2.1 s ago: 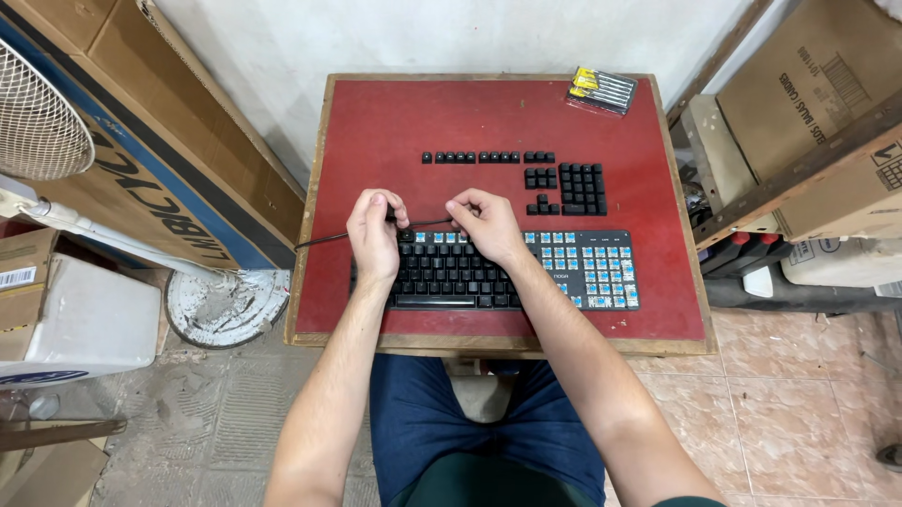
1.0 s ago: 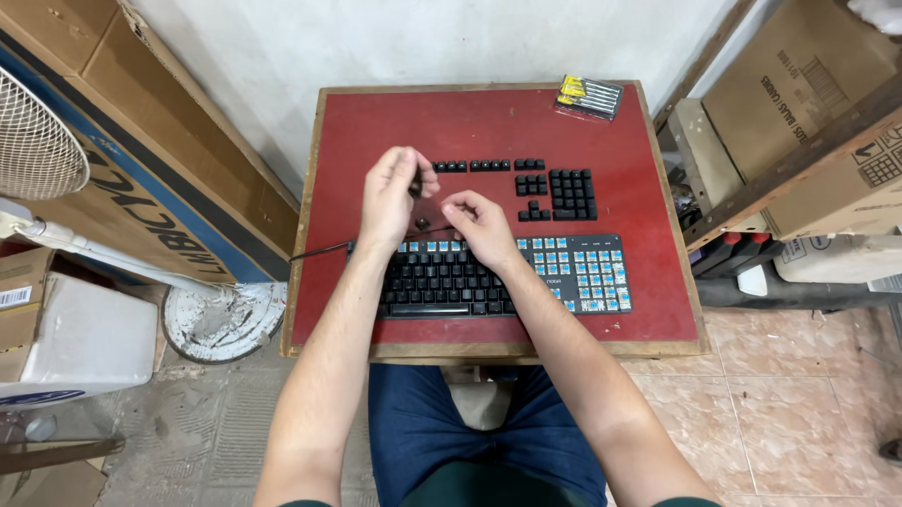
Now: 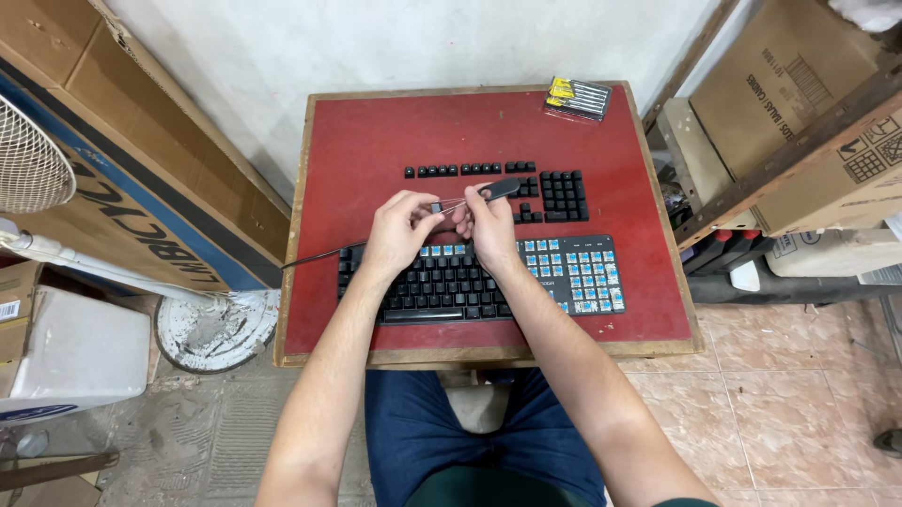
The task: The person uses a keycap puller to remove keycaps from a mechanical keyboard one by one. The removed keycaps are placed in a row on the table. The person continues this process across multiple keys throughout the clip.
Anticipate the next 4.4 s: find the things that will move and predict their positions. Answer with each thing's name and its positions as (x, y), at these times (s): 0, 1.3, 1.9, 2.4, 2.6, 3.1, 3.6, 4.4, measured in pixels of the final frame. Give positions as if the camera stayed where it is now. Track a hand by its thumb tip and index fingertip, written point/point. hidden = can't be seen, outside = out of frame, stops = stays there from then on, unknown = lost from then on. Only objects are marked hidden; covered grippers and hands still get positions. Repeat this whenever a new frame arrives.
wire keycap puller with black handle: (482, 194) (481, 195) (484, 192) (483, 192) (482, 192) (477, 195) (460, 211) (377, 230)
small black keycap: (435, 208) (395, 175) stops
left hand: (438, 218)/(437, 201) (397, 184)/(393, 173) (402, 180)/(399, 168) (402, 179)/(400, 166) (403, 180)/(399, 167) (401, 180)/(398, 166) (366, 225)/(371, 226) (364, 222)/(370, 223)
right hand: (471, 191)/(470, 194) (473, 189)/(468, 196) (476, 188)/(470, 194) (474, 189)/(469, 194) (475, 189)/(468, 194) (466, 192)/(462, 198) (464, 198)/(449, 207) (370, 238)/(376, 241)

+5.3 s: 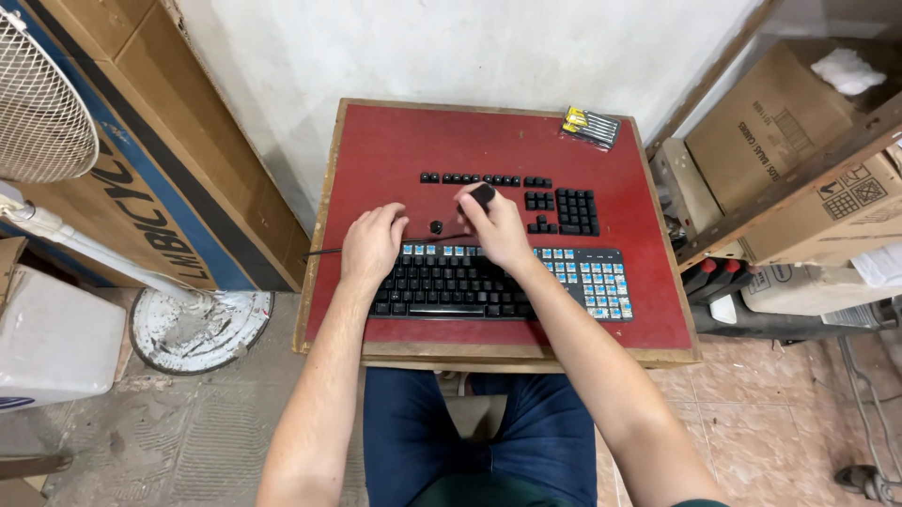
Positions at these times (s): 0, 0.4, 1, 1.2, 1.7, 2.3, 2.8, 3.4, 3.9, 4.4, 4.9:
wire keycap puller with black handle: (469, 203) (496, 202) (508, 209) (511, 211) (512, 213) (510, 214) (510, 215) (507, 216) (493, 219) (408, 227) (395, 224)
small black keycap: (435, 227) (454, 219) (454, 223) (439, 215) (408, 197) (414, 182) stops
left hand: (405, 223)/(402, 213) (458, 233)/(461, 214) (461, 235)/(462, 219) (476, 228)/(480, 213) (416, 207)/(407, 193) (412, 188)/(414, 183) (414, 188)/(417, 183) (412, 185)/(412, 177) (381, 221)/(386, 222) stops
right hand: (466, 197)/(456, 198) (505, 192)/(492, 194) (525, 193)/(508, 200) (527, 193)/(509, 201) (526, 196)/(509, 206) (522, 198)/(506, 207) (521, 198)/(505, 207) (515, 198)/(499, 209) (498, 208)/(491, 210) (400, 233)/(395, 230) (387, 227)/(396, 232)

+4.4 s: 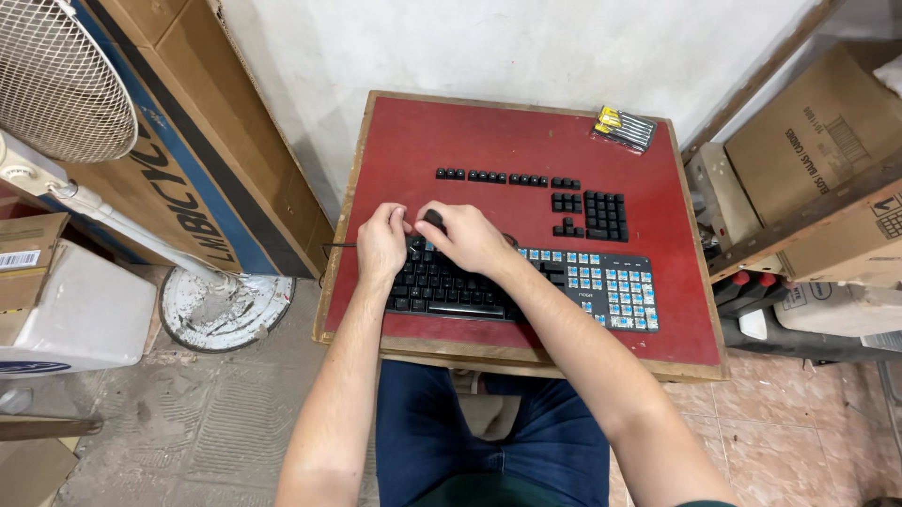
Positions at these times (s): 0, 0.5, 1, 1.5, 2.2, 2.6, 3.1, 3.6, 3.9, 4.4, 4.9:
wire keycap puller with black handle: (431, 221) (418, 217) (465, 188) (508, 206) (507, 212) (507, 213) (507, 213) (505, 213) (493, 216) (399, 224) (388, 226)
small black keycap: hidden hidden (433, 215) (469, 219) (429, 182) (426, 175) stops
left hand: (397, 212)/(405, 215) (400, 211)/(405, 213) (406, 211)/(406, 206) (469, 234)/(472, 214) (430, 192)/(430, 181) (426, 184)/(424, 171) (427, 180)/(426, 169) (396, 213)/(398, 213) (411, 258)/(394, 241) stops
right hand: (423, 227)/(419, 223) (410, 219)/(419, 225) (456, 175)/(447, 179) (521, 194)/(508, 197) (519, 198)/(507, 204) (518, 198)/(505, 205) (517, 198)/(505, 205) (516, 200)/(503, 206) (501, 200)/(492, 207) (391, 217)/(395, 217) (382, 228)/(392, 228)

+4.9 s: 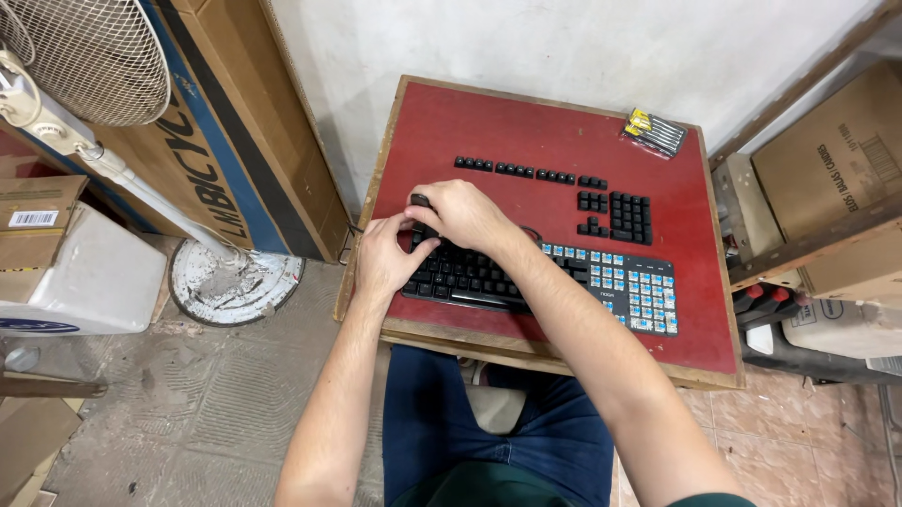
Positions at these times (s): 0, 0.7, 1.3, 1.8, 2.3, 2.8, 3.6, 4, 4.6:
wire keycap puller with black handle: (419, 208) (426, 210) (490, 187) (536, 204) (517, 215) (549, 204) (522, 224) stops
small black keycap: hidden hidden (456, 212) (490, 219) (483, 219) hidden hidden hidden hidden
blue keyboard switch: hidden hidden hidden hidden (487, 223) (445, 212) hidden hidden hidden
left hand: (437, 245)/(415, 222) (434, 246)/(413, 223) (451, 239)/(430, 208) (487, 231)/(488, 219) (488, 230)/(492, 215) (453, 223)/(453, 213) (418, 226)/(421, 223) (418, 228)/(418, 228) (437, 225)/(437, 221)
right hand: (413, 210)/(422, 210) (417, 205)/(423, 207) (485, 177)/(478, 181) (552, 186)/(534, 198) (495, 214)/(496, 218) (522, 206)/(525, 216) (500, 225)/(503, 232) stops

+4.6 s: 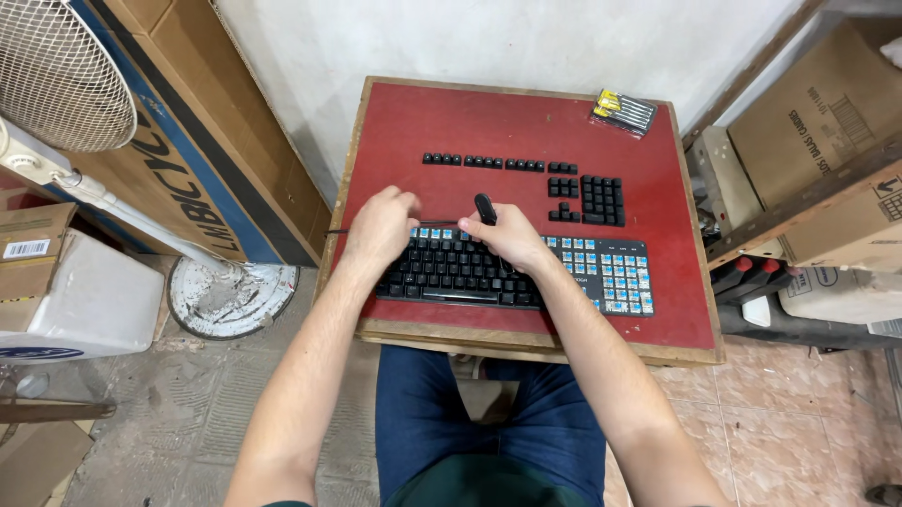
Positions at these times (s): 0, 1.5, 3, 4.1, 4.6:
wire keycap puller with black handle: (488, 217) (512, 213) (589, 229) (572, 231) (570, 231)
left hand: (407, 224)/(406, 221) (409, 166)/(411, 157) (526, 248)/(525, 241) stops
right hand: (463, 222)/(469, 226) (517, 184)/(492, 200) (574, 219)/(579, 226) (559, 220)/(565, 228) (557, 226)/(563, 233)

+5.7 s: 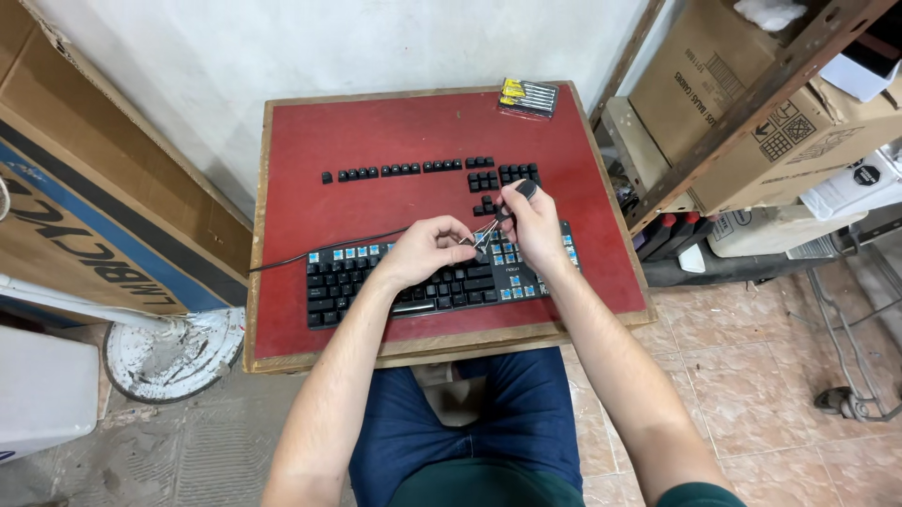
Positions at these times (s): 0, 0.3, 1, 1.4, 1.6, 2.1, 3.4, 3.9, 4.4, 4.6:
wire keycap puller with black handle: (505, 210) (501, 205) (524, 210) (522, 212) (522, 212) (521, 213) (476, 207) (462, 206) (460, 220) (487, 216)
wide black keycap: (469, 245) (467, 238) (443, 194) (458, 182) (459, 180) (459, 181) (447, 184) stops
small black keycap: hidden hidden hidden hidden hidden hidden (456, 239) (425, 228) (405, 215) (401, 212)
left hand: (471, 254)/(469, 238) (470, 237)/(469, 240) (452, 200)/(450, 193) (455, 193)/(450, 183) (454, 191)/(451, 182) (455, 192)/(450, 182) (428, 233)/(422, 233) (434, 238)/(431, 219) (411, 223)/(406, 211) (406, 219)/(401, 205)
right hand: (510, 190)/(501, 203) (506, 185)/(500, 195) (536, 195)/(524, 202) (532, 198)/(521, 206) (532, 198)/(520, 206) (530, 199)/(519, 207) (465, 198)/(464, 207) (465, 188)/(460, 198) (465, 204)/(460, 213) (493, 200)/(485, 209)

